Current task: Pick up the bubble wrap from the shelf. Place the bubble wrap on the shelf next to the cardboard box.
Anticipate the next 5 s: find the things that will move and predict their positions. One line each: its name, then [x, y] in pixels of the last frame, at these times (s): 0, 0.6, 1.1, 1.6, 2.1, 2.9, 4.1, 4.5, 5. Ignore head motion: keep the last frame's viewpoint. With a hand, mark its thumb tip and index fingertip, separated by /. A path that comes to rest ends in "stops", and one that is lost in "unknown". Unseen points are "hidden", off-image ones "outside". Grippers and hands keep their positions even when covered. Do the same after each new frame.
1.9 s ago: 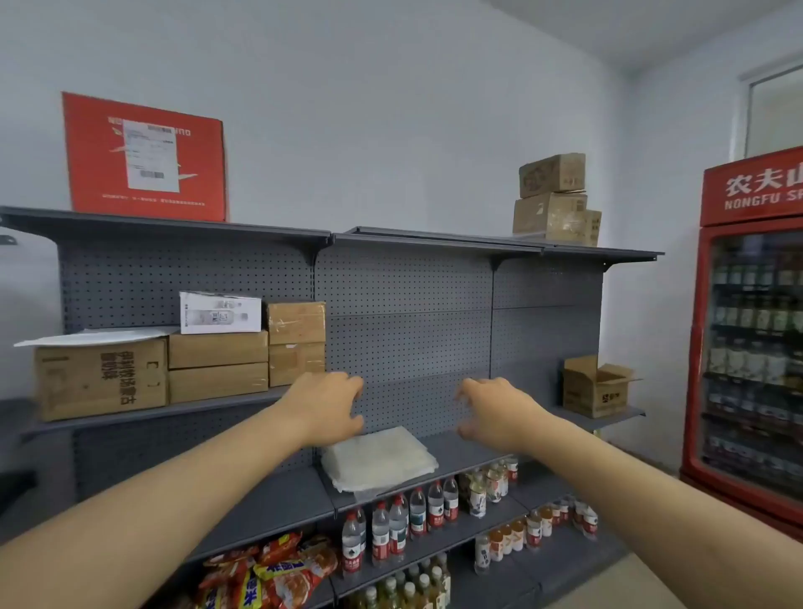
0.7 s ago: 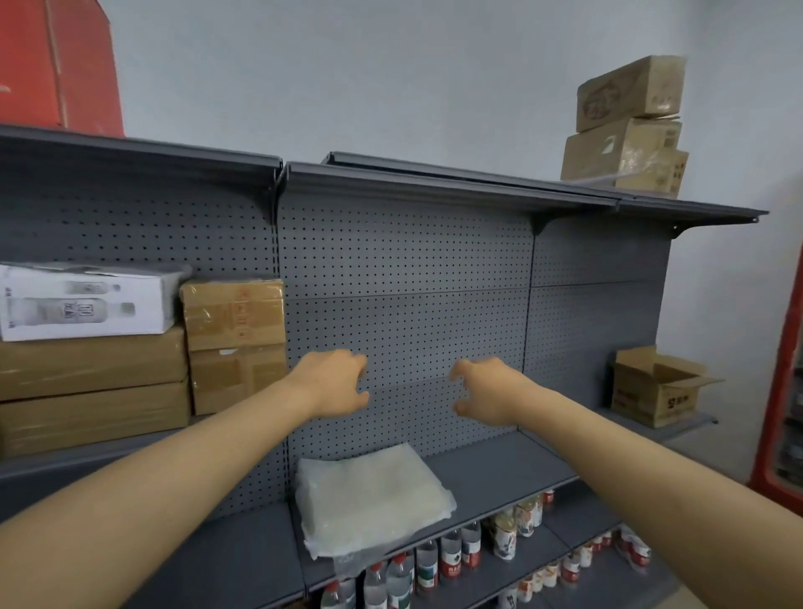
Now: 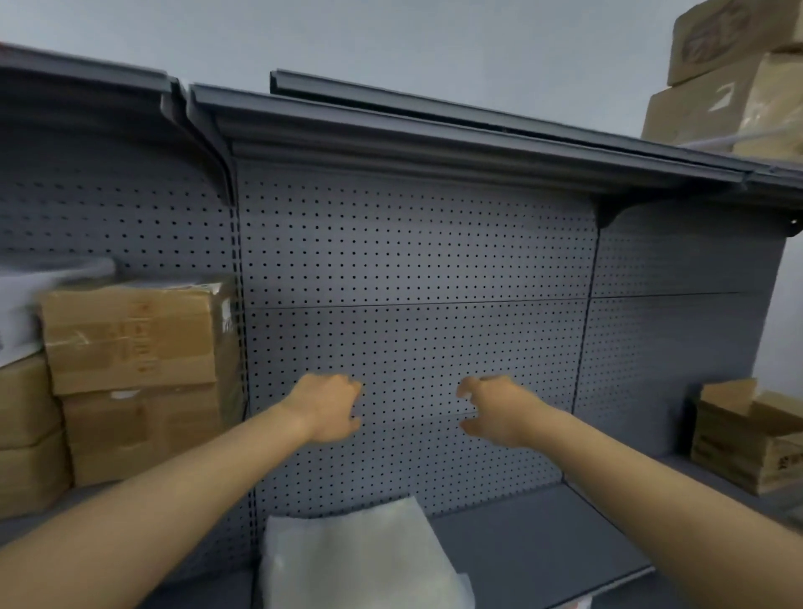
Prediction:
stack of bubble wrap sheets: [358, 563] [358, 563] [358, 563] [358, 563] [361, 589] [411, 559] outside outside outside
left hand: [364, 413]/[351, 396] [385, 430]/[377, 424] [376, 451]/[368, 443] [339, 522]/[328, 514] [284, 597]/[285, 608] [350, 542]/[343, 562] [618, 555]/[609, 540] outside/[780, 598] outside
right hand: [461, 419]/[458, 388] [432, 416]/[431, 397] [416, 456]/[414, 447] [405, 527]/[408, 515] [421, 547]/[421, 541] [468, 527]/[467, 537] outside outside outside

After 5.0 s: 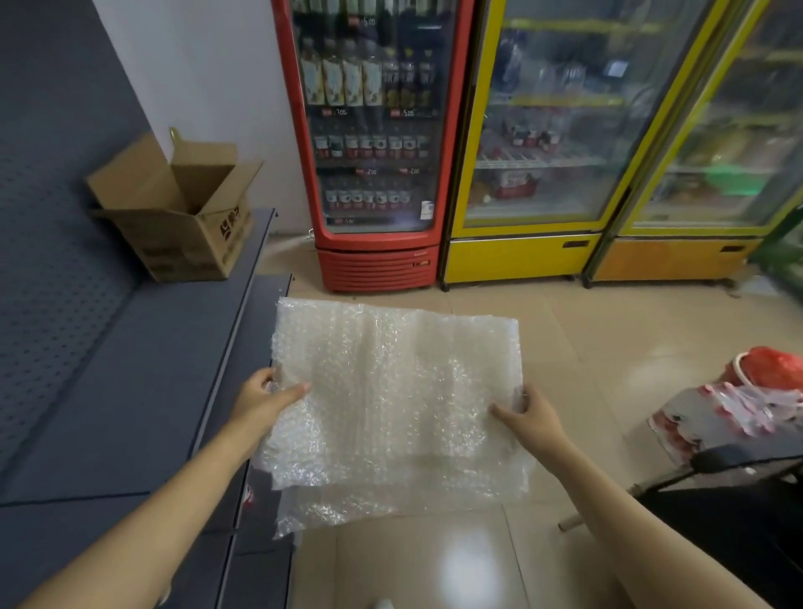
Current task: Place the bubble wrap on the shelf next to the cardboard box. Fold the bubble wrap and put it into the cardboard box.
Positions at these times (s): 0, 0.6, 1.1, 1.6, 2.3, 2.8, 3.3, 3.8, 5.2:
stack of bubble wrap sheets: [397, 402] [390, 298] [320, 264] [210, 277] [153, 278] [149, 303] [147, 302] [149, 286] [141, 260]
clear bubble wrap sheet: hidden hidden hidden hidden hidden hidden hidden [152, 317] [109, 328]
left hand: [314, 384]/[288, 373] [318, 305]/[298, 305] [256, 291]/[240, 295] [144, 343]/[129, 367] [105, 352]/[97, 369] [106, 378]/[98, 399] [107, 370]/[97, 395] [111, 357]/[62, 387] [132, 369]/[122, 355]
right hand: [492, 406]/[503, 394] [456, 304]/[467, 295] [380, 261]/[388, 254] [252, 260]/[255, 255] [183, 268]/[175, 249] [189, 284]/[186, 273] [185, 282]/[185, 273] [181, 271]/[174, 258] [76, 302]/[76, 304]

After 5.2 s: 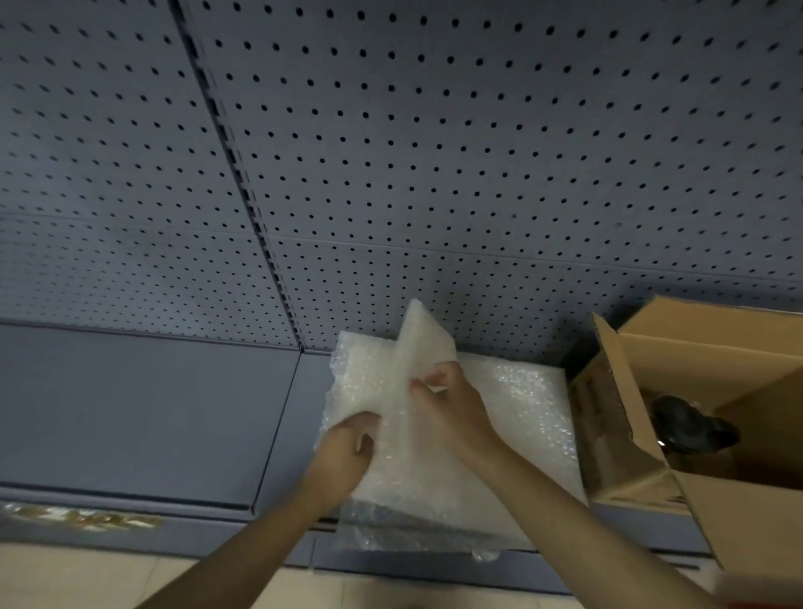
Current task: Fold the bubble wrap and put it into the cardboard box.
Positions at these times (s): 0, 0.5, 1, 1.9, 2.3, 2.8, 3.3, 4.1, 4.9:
clear bubble wrap sheet: [404, 408] [387, 414] [395, 418] [451, 436] [456, 428] [475, 401] [476, 397] [521, 316] [777, 422]
left hand: [364, 442]/[386, 424] [374, 442]/[380, 411] [379, 442]/[382, 406] [420, 455]/[444, 408] [429, 430]/[458, 388] [452, 379]/[472, 367] [450, 384]/[473, 364] [481, 331]/[506, 274] [796, 420]/[781, 398]
right hand: [410, 377]/[424, 369] [395, 422]/[388, 400] [421, 415]/[435, 401] [467, 490]/[468, 441] [483, 456]/[473, 407] [497, 426]/[503, 387] [502, 455]/[496, 404] [583, 329]/[565, 277] outside

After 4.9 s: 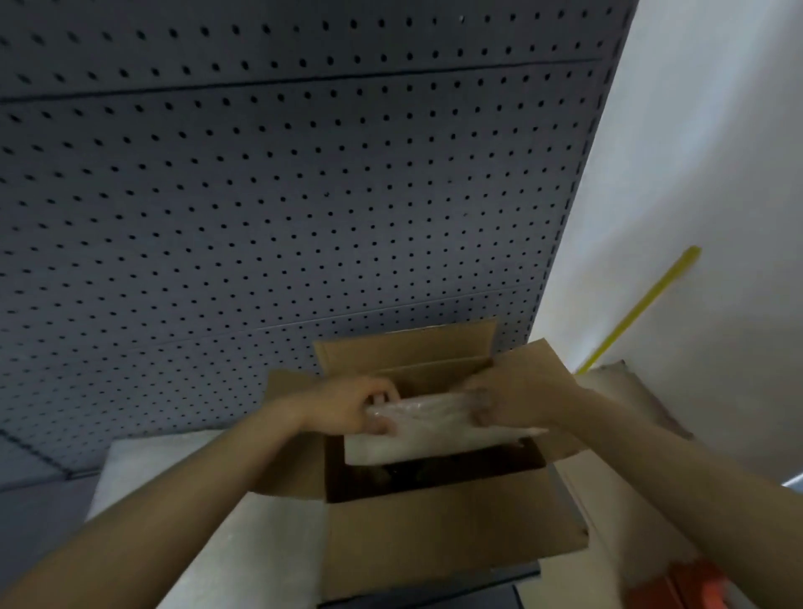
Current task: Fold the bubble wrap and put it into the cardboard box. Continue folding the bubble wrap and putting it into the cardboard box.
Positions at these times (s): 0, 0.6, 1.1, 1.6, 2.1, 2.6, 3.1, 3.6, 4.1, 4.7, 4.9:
clear bubble wrap sheet: [427, 427] [421, 478] stops
clear bubble wrap sheet: hidden hidden hidden hidden hidden [38, 550] [38, 550] [5, 553] outside outside outside
left hand: [398, 427]/[404, 407] [385, 481]/[390, 470] [382, 476]/[390, 472] [313, 394]/[331, 381] [65, 451]/[81, 426] [121, 524]/[140, 494] [100, 559]/[123, 524] [96, 573]/[125, 526] [71, 577]/[108, 544] [52, 559]/[83, 510] [66, 561]/[96, 517]
right hand: [554, 484]/[560, 463] [457, 474]/[448, 467] [466, 463]/[448, 456] [407, 424]/[393, 401] [187, 429]/[191, 404] [216, 507]/[231, 476] [205, 517]/[215, 501] [252, 499]/[278, 488] [54, 502]/[90, 476] [88, 548]/[107, 513] [129, 521]/[146, 494]

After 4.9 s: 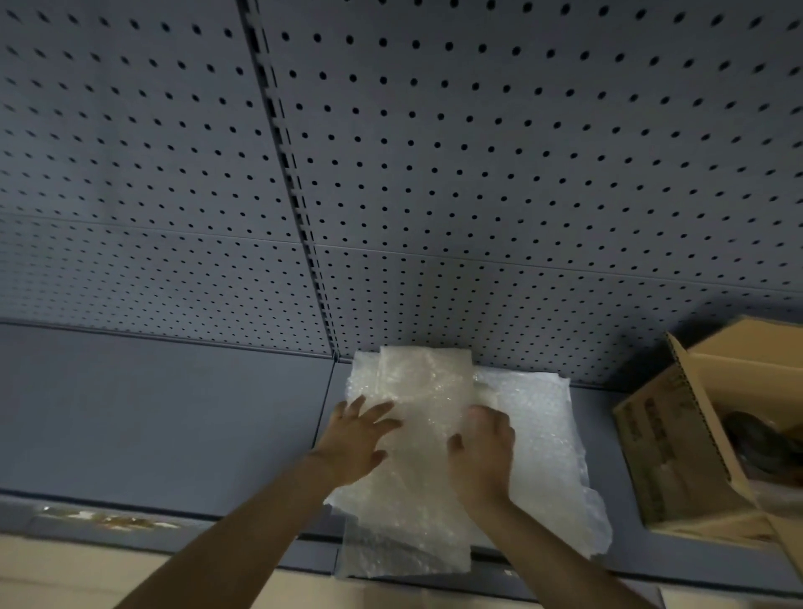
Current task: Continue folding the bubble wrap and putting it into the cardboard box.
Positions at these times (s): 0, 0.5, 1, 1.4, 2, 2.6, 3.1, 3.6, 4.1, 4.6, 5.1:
clear bubble wrap sheet: [417, 452] [451, 462] [460, 449] [465, 448] [486, 452] [512, 506] [515, 569] outside hidden hidden outside
left hand: [389, 447]/[403, 413] [395, 441]/[407, 406] [398, 461]/[413, 427] [392, 449]/[405, 428] [398, 447]/[450, 383] [427, 432]/[448, 390] [406, 445]/[418, 411] [428, 482]/[460, 446] outside/[728, 534] outside outside
right hand: [457, 433]/[466, 411] [476, 420]/[475, 393] [471, 522]/[458, 455] [450, 557]/[454, 470] [485, 469]/[473, 421] [508, 486]/[504, 425] [545, 482]/[532, 475] [538, 534]/[534, 520] outside/[793, 536] outside outside

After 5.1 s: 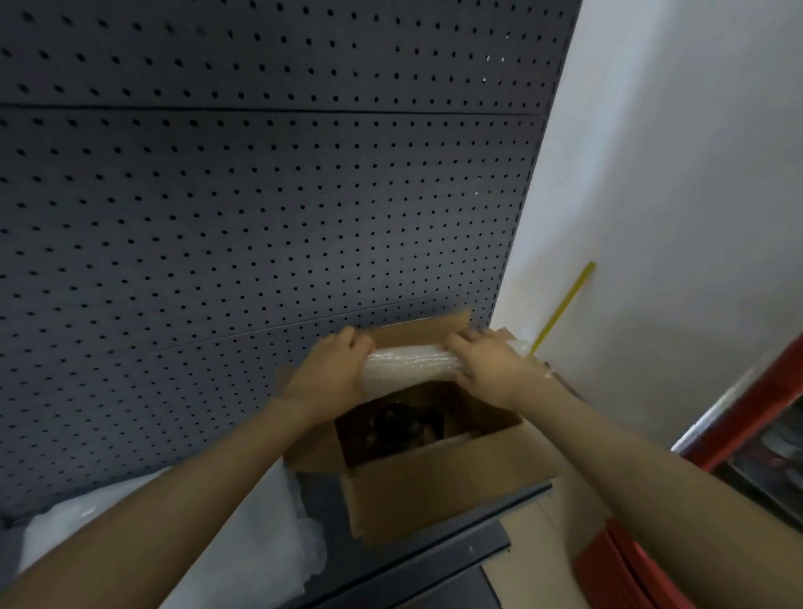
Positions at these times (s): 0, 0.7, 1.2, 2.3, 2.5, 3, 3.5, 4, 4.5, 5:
clear bubble wrap sheet: [409, 369] [395, 370] [403, 374] [417, 377] [417, 377] [401, 383] [400, 389] [398, 394] [392, 405] [397, 402]
left hand: [364, 374]/[374, 354] [353, 383]/[366, 353] [382, 380]/[382, 348] [376, 388]/[379, 368] [376, 387]/[379, 367] [357, 394]/[375, 371] [357, 394]/[372, 382] [357, 392]/[368, 389] [360, 410]/[363, 412] [353, 392]/[357, 390]
right hand: [456, 374]/[446, 351] [426, 364]/[411, 351] [427, 371]/[412, 360] [412, 408]/[412, 404] [420, 404]/[416, 402] [431, 377]/[412, 364] [432, 383]/[416, 374] [426, 382]/[414, 388] [413, 404]/[412, 406] [433, 383]/[421, 386]

